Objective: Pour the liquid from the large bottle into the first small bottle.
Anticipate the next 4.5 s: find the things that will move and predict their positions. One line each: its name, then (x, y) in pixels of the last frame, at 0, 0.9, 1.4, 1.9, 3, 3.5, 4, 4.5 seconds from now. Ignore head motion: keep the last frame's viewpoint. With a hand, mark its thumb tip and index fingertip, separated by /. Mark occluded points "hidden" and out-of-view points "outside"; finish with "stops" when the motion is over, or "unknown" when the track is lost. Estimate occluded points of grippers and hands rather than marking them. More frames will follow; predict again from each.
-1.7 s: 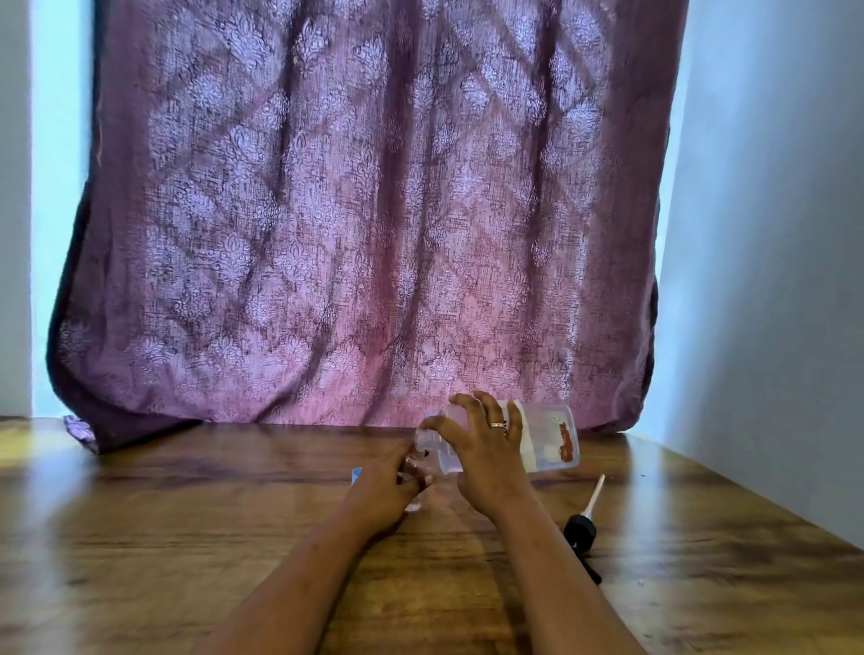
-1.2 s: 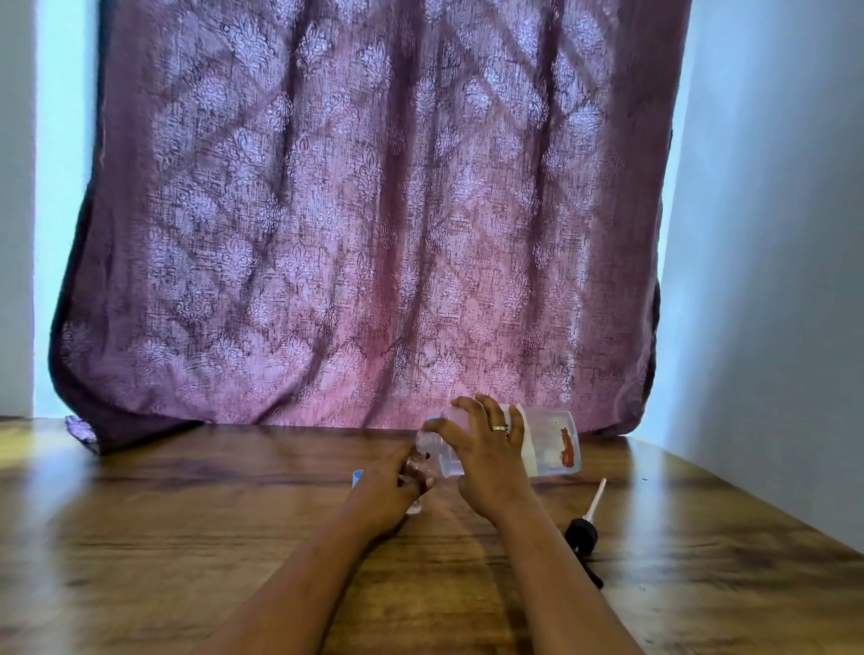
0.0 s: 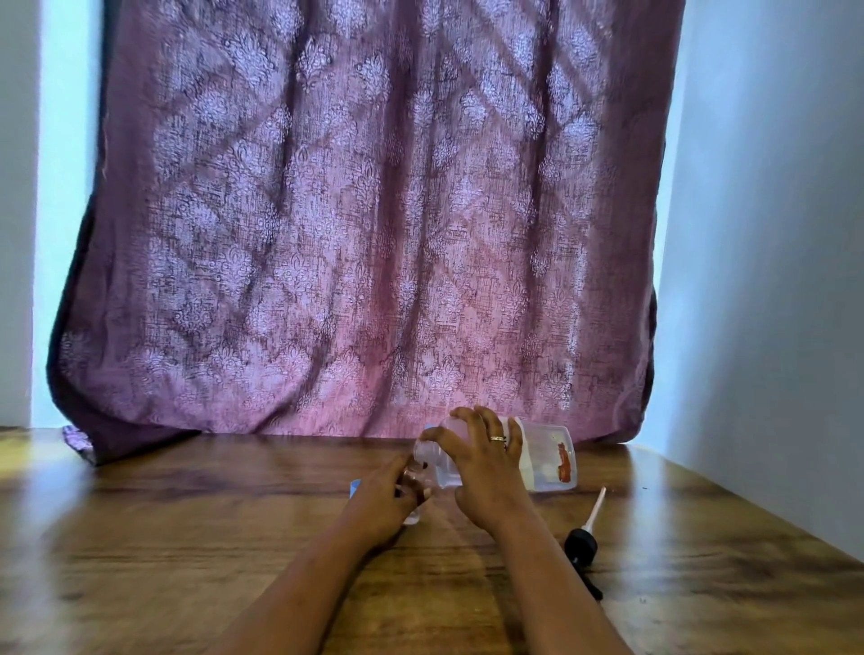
right hand: (469, 478)/(423, 431) (465, 477)/(422, 430) (459, 482)/(425, 429) (454, 487)/(427, 429) (472, 481)/(427, 429) stops

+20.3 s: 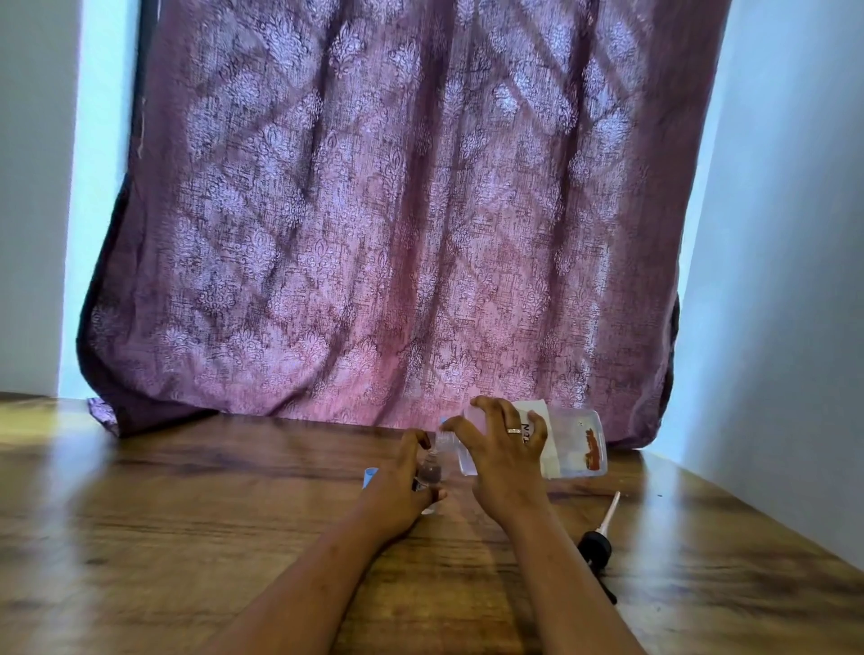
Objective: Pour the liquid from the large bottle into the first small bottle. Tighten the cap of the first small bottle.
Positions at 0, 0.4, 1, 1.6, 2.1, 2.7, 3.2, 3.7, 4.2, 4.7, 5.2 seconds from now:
large clear labeled bottle: (529, 440) (527, 444) (548, 442) (561, 453) (568, 453) stops
small blue cap: (370, 475) (370, 475) (370, 475) hidden hidden (410, 436) (432, 425) (443, 424) (434, 447) stops
left hand: (446, 489)/(435, 447) (446, 490)/(435, 448) (445, 479)/(432, 455) (407, 463)/(411, 457) (382, 474)/(389, 467) (431, 433)/(429, 433) (431, 400)/(420, 416) (422, 432)/(424, 433) (435, 496)/(435, 471) stops
right hand: (494, 470)/(445, 419) (489, 469)/(446, 413) (496, 421)/(545, 372) (519, 408)/(584, 377) (529, 415)/(595, 383) (492, 404)/(504, 375) (437, 412)/(435, 406) (432, 427)/(431, 403) (432, 452)/(426, 426) (427, 458)/(429, 442) (417, 454)/(421, 435)

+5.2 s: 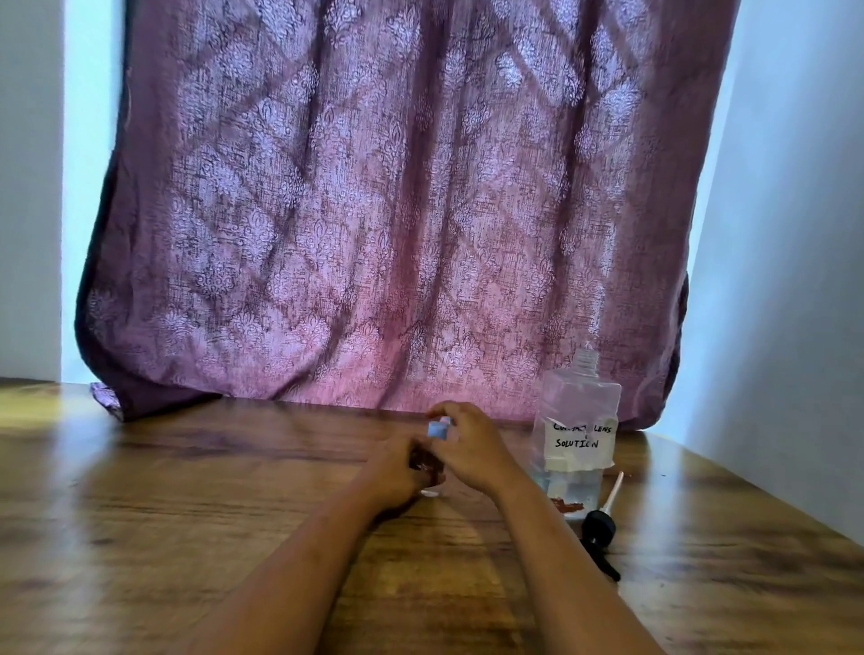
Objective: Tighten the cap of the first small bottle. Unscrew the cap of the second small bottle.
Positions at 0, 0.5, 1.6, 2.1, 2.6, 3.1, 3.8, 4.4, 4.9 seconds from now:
small clear bottle: (431, 467) (430, 467) (445, 473) (435, 464) (364, 444) (356, 439) stops
small blue cap: (437, 429) (437, 432) (454, 444) (446, 427) (366, 416) (360, 411) stops
small clear bottle with blue cap: (447, 431) (447, 431) (447, 431) (447, 431) (447, 431) (447, 431) (442, 430) (435, 438) (440, 454)
left hand: (439, 475)/(439, 449) (438, 474)/(441, 457) (457, 484)/(455, 464) (446, 466)/(445, 444) (377, 447)/(366, 434) (374, 427)/(350, 388) (415, 443)/(416, 417) (435, 453)/(425, 419) (446, 477)/(440, 462)
right hand: (420, 436)/(423, 417) (417, 440)/(439, 405) (432, 420)/(446, 417) (440, 432)/(434, 416) (453, 426)/(458, 409) (446, 440)/(479, 413) (425, 439)/(465, 417) (420, 444)/(426, 429) (437, 441)/(444, 426)

